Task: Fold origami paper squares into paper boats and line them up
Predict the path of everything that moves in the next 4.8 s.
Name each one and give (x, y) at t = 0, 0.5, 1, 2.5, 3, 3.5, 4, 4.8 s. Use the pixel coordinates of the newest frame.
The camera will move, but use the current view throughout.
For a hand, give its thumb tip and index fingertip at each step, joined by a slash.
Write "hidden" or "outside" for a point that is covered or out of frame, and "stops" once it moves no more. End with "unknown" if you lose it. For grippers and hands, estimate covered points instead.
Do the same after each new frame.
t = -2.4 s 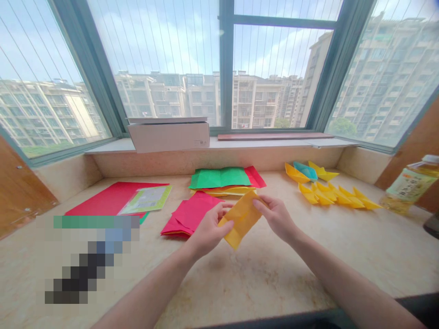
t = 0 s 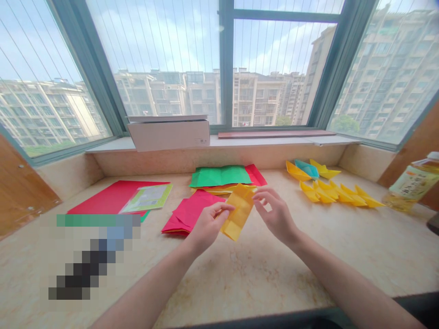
partly folded yellow origami paper: (238, 211) (234, 205) (231, 206) (229, 204) (226, 213) (225, 212) (227, 215) (224, 211)
left hand: (232, 211)/(235, 210) (229, 213)/(233, 204) (225, 212)/(230, 202) (232, 209)/(220, 192) (228, 206)/(229, 203) (227, 206)/(228, 205) (227, 206)/(229, 205) (229, 208)/(231, 207)
right hand: (257, 200)/(253, 200) (244, 223)/(230, 223) (246, 220)/(233, 220) (245, 228)/(234, 220) (241, 229)/(237, 214) (244, 225)/(238, 223) (244, 229)/(237, 220) (243, 221)/(243, 222)

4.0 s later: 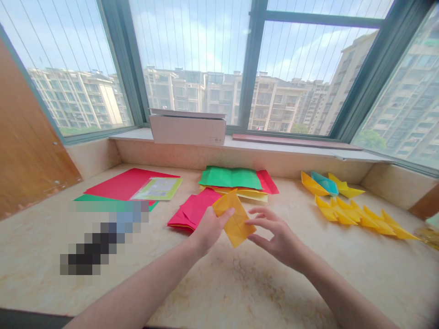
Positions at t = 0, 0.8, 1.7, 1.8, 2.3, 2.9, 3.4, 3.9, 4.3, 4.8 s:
partly folded yellow origami paper: (235, 218) (232, 214) (244, 225) (244, 223) (242, 220) (242, 221) (235, 219) (237, 221) (242, 225) (241, 223)
left hand: (236, 208)/(237, 208) (238, 211)/(239, 210) (250, 231)/(253, 226) (249, 228)/(251, 226) (247, 222)/(247, 222) (243, 218)/(242, 223) (234, 210)/(232, 216) (239, 212)/(236, 219) (244, 219)/(238, 225) (242, 214)/(238, 223)
right hand: (251, 236)/(245, 225) (251, 227)/(251, 229) (258, 213)/(260, 222) (259, 212)/(260, 221) (260, 212)/(260, 219) (258, 210)/(258, 220) (248, 231)/(240, 218) (250, 223)/(243, 215) (250, 218)/(244, 220) (250, 223)/(243, 223)

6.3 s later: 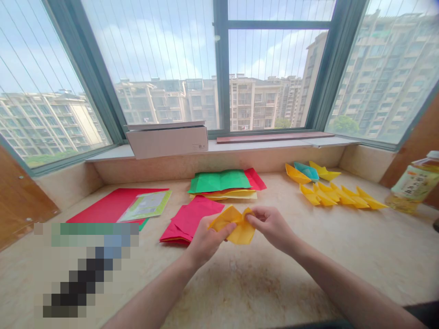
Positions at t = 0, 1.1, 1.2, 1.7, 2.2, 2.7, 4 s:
partly folded yellow origami paper: (235, 225) (233, 225) (233, 224) (235, 227) (234, 229) (247, 225) (229, 226)
left hand: (237, 223)/(235, 227) (239, 225)/(235, 232) (239, 224)/(235, 231) (241, 231)/(238, 232) (237, 224)/(235, 227) (226, 216)/(233, 204) (230, 213)/(229, 214)
right hand: (245, 216)/(243, 221) (241, 223)/(248, 233) (241, 222)/(247, 233) (242, 227)/(241, 232) (239, 230)/(236, 227) (251, 213)/(245, 214) (247, 222)/(242, 210)

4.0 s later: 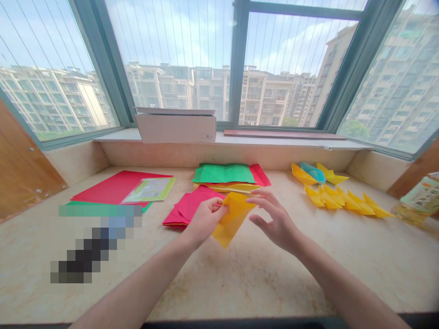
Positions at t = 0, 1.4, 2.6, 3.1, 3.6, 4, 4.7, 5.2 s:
partly folded yellow origami paper: (233, 218) (235, 231) (236, 231) (236, 231) (235, 219) (235, 221) (234, 222) (233, 227)
left hand: (234, 205)/(232, 206) (244, 225)/(244, 222) (244, 226)/(245, 220) (245, 229)/(247, 217) (243, 217)/(242, 212) (243, 220)/(240, 215) (243, 222)/(241, 215) (243, 225)/(241, 218)
right hand: (251, 215)/(247, 203) (253, 212)/(251, 208) (254, 211)/(252, 208) (255, 208)/(253, 211) (256, 212)/(256, 216) (252, 211)/(251, 200) (253, 212)/(244, 200) (252, 213)/(246, 212)

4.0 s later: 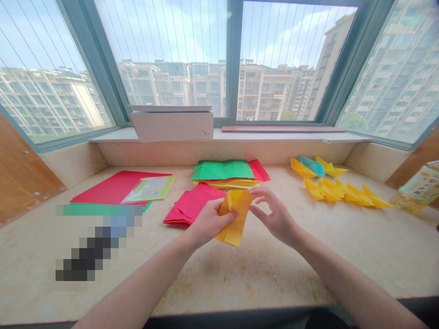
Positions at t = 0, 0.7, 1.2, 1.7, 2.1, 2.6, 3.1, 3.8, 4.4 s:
left hand: (242, 215)/(239, 211) (243, 217)/(241, 211) (243, 220)/(241, 213) (242, 218)/(241, 212) (241, 217)/(240, 212) (239, 217)/(240, 217) (244, 222)/(244, 219) (242, 212)/(243, 215) (238, 207)/(241, 205)
right hand: (251, 206)/(250, 195) (253, 207)/(243, 196) (251, 208)/(246, 207) (249, 209)/(245, 209) (249, 212)/(246, 209) (246, 217)/(245, 214) (249, 215)/(244, 217) (254, 215)/(242, 218) (238, 217)/(234, 208)

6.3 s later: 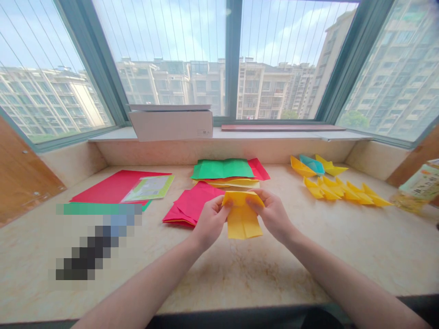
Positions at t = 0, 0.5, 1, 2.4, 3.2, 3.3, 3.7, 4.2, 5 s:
partly folded yellow origami paper: (243, 214) (244, 214) (240, 220) (245, 220) (240, 219) (241, 220) (243, 215) (249, 224) (253, 223)
left hand: (236, 200)/(242, 201) (226, 194)/(234, 202) (242, 210)/(240, 214) (241, 206)/(244, 212) (229, 205)/(237, 205) (231, 206)/(240, 200) (227, 205)/(238, 194) (240, 207)/(245, 218) (239, 203)/(244, 217)
right hand: (248, 200)/(245, 197) (248, 200)/(246, 196) (244, 205)/(245, 200) (248, 201)/(247, 192) (253, 212)/(241, 203) (253, 210)/(243, 203) (257, 207)/(253, 204) (259, 214)/(254, 213) (253, 206)/(256, 206)

